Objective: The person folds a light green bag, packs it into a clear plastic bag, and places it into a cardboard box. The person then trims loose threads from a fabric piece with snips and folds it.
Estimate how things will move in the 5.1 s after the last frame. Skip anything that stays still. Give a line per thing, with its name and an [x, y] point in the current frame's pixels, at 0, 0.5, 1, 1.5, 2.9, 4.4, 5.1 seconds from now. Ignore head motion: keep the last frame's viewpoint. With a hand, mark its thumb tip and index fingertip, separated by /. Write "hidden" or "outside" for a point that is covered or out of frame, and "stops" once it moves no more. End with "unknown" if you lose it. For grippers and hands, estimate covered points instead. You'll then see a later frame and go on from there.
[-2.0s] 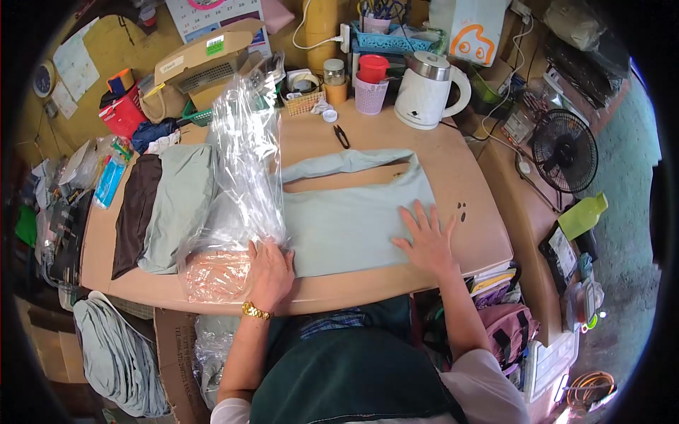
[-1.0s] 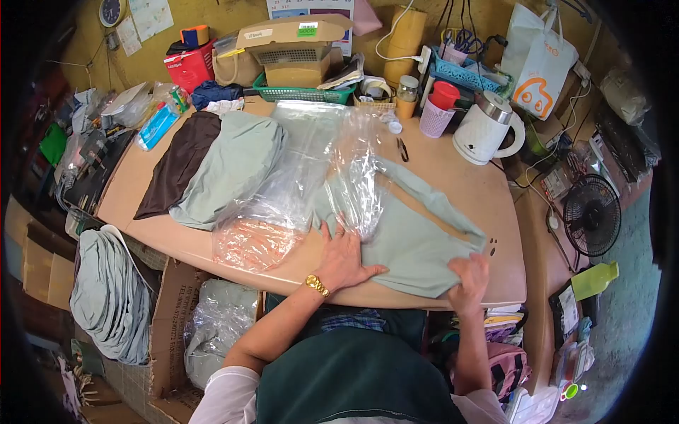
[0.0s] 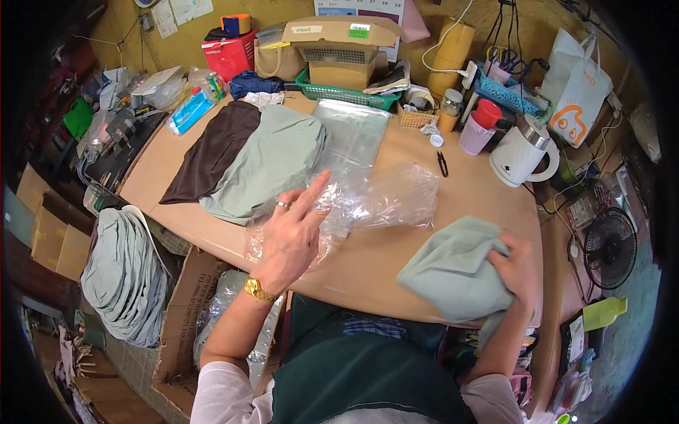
light green fabric shoulder bag: [458, 270] [422, 222] [380, 218] [408, 169] [478, 256] [459, 244] [429, 250]
clear plastic bag: [371, 199] [378, 155] [345, 189] [372, 150] [492, 261] [462, 255] [440, 247]
left hand: [315, 215]/[322, 206] [353, 218]/[383, 165] [370, 249]/[415, 218] [355, 249]/[353, 239] [543, 388]/[554, 383] [399, 324]/[404, 316] [380, 256]/[390, 253]
right hand: [489, 256]/[493, 248] [455, 232]/[457, 219] [388, 201]/[385, 184] [457, 155]/[458, 144] [484, 200]/[488, 182] [434, 255]/[437, 227] [431, 205]/[451, 187]

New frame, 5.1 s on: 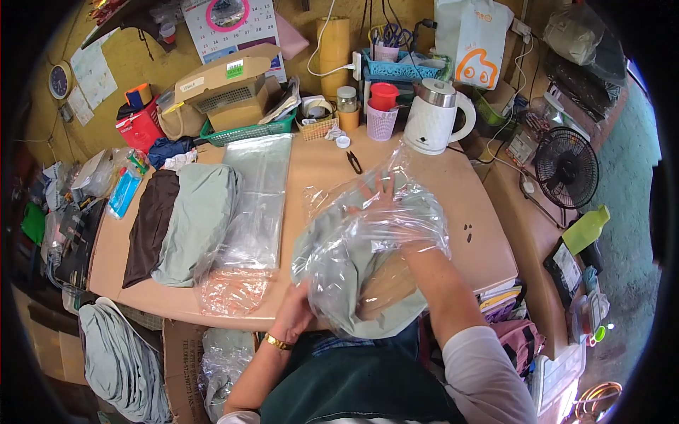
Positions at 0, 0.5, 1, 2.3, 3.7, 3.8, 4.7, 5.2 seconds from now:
light green fabric shoulder bag: [366, 249] [394, 240] [393, 268] [413, 229] [348, 270] [355, 271] [355, 257] [359, 272]
clear plastic bag: [371, 244] [399, 256] [399, 266] [413, 235] [369, 266] [375, 268] [371, 259] [381, 272]
left hand: [307, 276]/[320, 268] [362, 319]/[371, 311] [324, 268]/[342, 260] [382, 306]/[391, 296] [300, 275]/[260, 257] [305, 288]/[269, 266] [336, 320]/[275, 279] [316, 311]/[267, 281]
right hand: [350, 207]/[367, 181] [386, 200]/[406, 177] [374, 271]/[365, 241] [351, 193]/[353, 187] unknown

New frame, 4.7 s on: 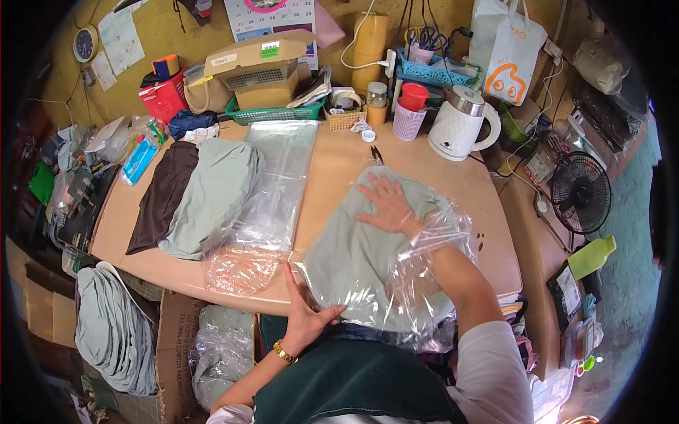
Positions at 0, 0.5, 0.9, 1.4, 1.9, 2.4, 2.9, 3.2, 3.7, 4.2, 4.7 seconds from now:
light green fabric shoulder bag: [371, 249] [373, 265] [354, 257] [340, 216] [306, 235] [311, 245] [316, 245] [311, 246] [318, 246] [321, 251] [299, 217]
clear plastic bag: [384, 254] [392, 268] [381, 270] [373, 234] [350, 233] [368, 238] [364, 240] [351, 240] [358, 241] [357, 247] [328, 157]
left hand: [345, 310]/[288, 262] [326, 298]/[279, 263] [308, 293]/[298, 267] [292, 202]/[297, 198] [278, 296]/[277, 288] [217, 281]/[187, 250] [330, 233]/[306, 204] [288, 202]/[274, 179] [292, 158]/[277, 146] [307, 188]/[290, 169] [305, 243]/[308, 219]
right hand: [358, 222]/[358, 188] [372, 229]/[373, 195] [398, 320]/[385, 294] [457, 227]/[450, 236] [449, 253]/[445, 249] [525, 242]/[537, 226] [427, 213]/[453, 199] [427, 213]/[439, 204] [441, 219]/[447, 222] [444, 228]/[446, 227] outside

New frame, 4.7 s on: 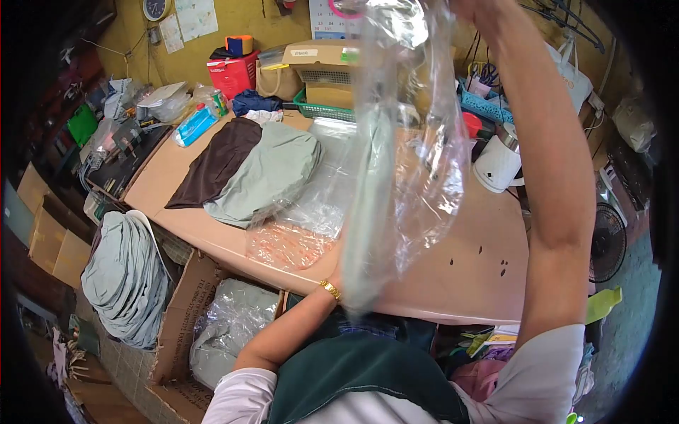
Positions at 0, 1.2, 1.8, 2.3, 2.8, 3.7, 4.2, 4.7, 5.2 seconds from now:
light green fabric shoulder bag: [371, 201] [331, 215] [346, 226] [348, 226] [352, 228] [356, 219] [351, 221] [345, 225] [346, 222]
clear plastic bag: [401, 159] [376, 235] [374, 213] [375, 203] [380, 195] [370, 223] [360, 230] [355, 230] [352, 229]
left hand: [363, 229]/[367, 211] [451, 220]/[457, 180] [320, 141]/[307, 120] [299, 129]/[289, 109] [312, 95]/[294, 76] [423, 203]/[426, 138] [412, 227]/[423, 229] [404, 211]/[416, 206] [409, 229]/[406, 226]
right hand: [419, 11]/outside [466, 185]/[453, 197] [491, 202]/[486, 198] [512, 200]/[512, 198] [526, 200]/[524, 199] [442, 174]/[444, 176] [428, 192]/[430, 179] [447, 178]/[405, 178] [435, 184]/[438, 168]

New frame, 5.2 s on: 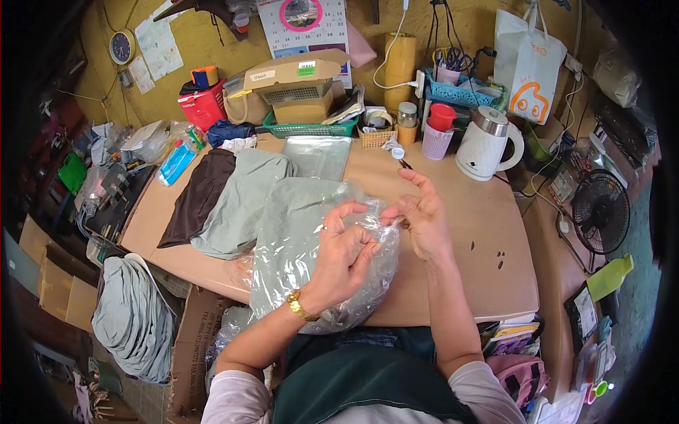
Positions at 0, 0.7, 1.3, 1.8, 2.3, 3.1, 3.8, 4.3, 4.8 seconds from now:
light green fabric shoulder bag: [308, 249] [301, 254] [299, 253] [302, 253] [301, 255] [301, 256] [301, 257] [409, 206] [435, 252]
clear plastic bag: [321, 252] [315, 257] [313, 256] [315, 255] [314, 256] [316, 258] [320, 258] [413, 168] [395, 253]
left hand: [375, 246]/[370, 243] [369, 259]/[364, 234] [375, 252]/[373, 238] [361, 241]/[365, 243] [372, 252]/[374, 245] [383, 262]/[380, 239] [368, 253]/[361, 246] [361, 8]/[372, 3] [299, 238]/[300, 249]
right hand: [396, 193]/[401, 174] [386, 218]/[388, 228] [380, 233]/[381, 243] [392, 251]/[390, 250] [379, 247]/[386, 248] [399, 250]/[397, 260] [409, 227]/[411, 236] [408, 242]/[394, 233] [458, 212]/[462, 192]

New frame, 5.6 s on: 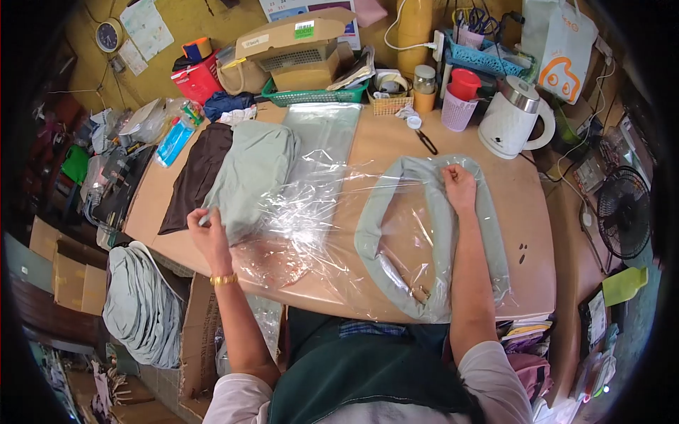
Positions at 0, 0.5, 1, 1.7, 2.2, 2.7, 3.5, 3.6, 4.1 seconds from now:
light green fabric shoulder bag: [440, 235] [443, 238] [435, 240] [439, 236] [427, 237] [264, 277] [245, 371] [260, 371] [248, 378]
clear plastic bag: [382, 233] [414, 236] [391, 239] [396, 236] [375, 242] [253, 254] [250, 354] [263, 351] [251, 358]
left hand: [211, 206]/[212, 213] [325, 244]/[329, 234] [299, 270]/[300, 266] [333, 233]/[324, 208] [297, 255]/[265, 224] [242, 259]/[246, 246] [252, 397]/[251, 393] [264, 395]/[262, 393] [258, 368]/[234, 360]
right hand: [443, 172]/[445, 173] [441, 172]/[444, 174] [438, 172]/[441, 173] [426, 197]/[434, 176] [423, 194]/[434, 168] [134, 110]/[121, 66] [237, 323]/[229, 317] [247, 332]/[239, 326] [259, 349]/[253, 342]

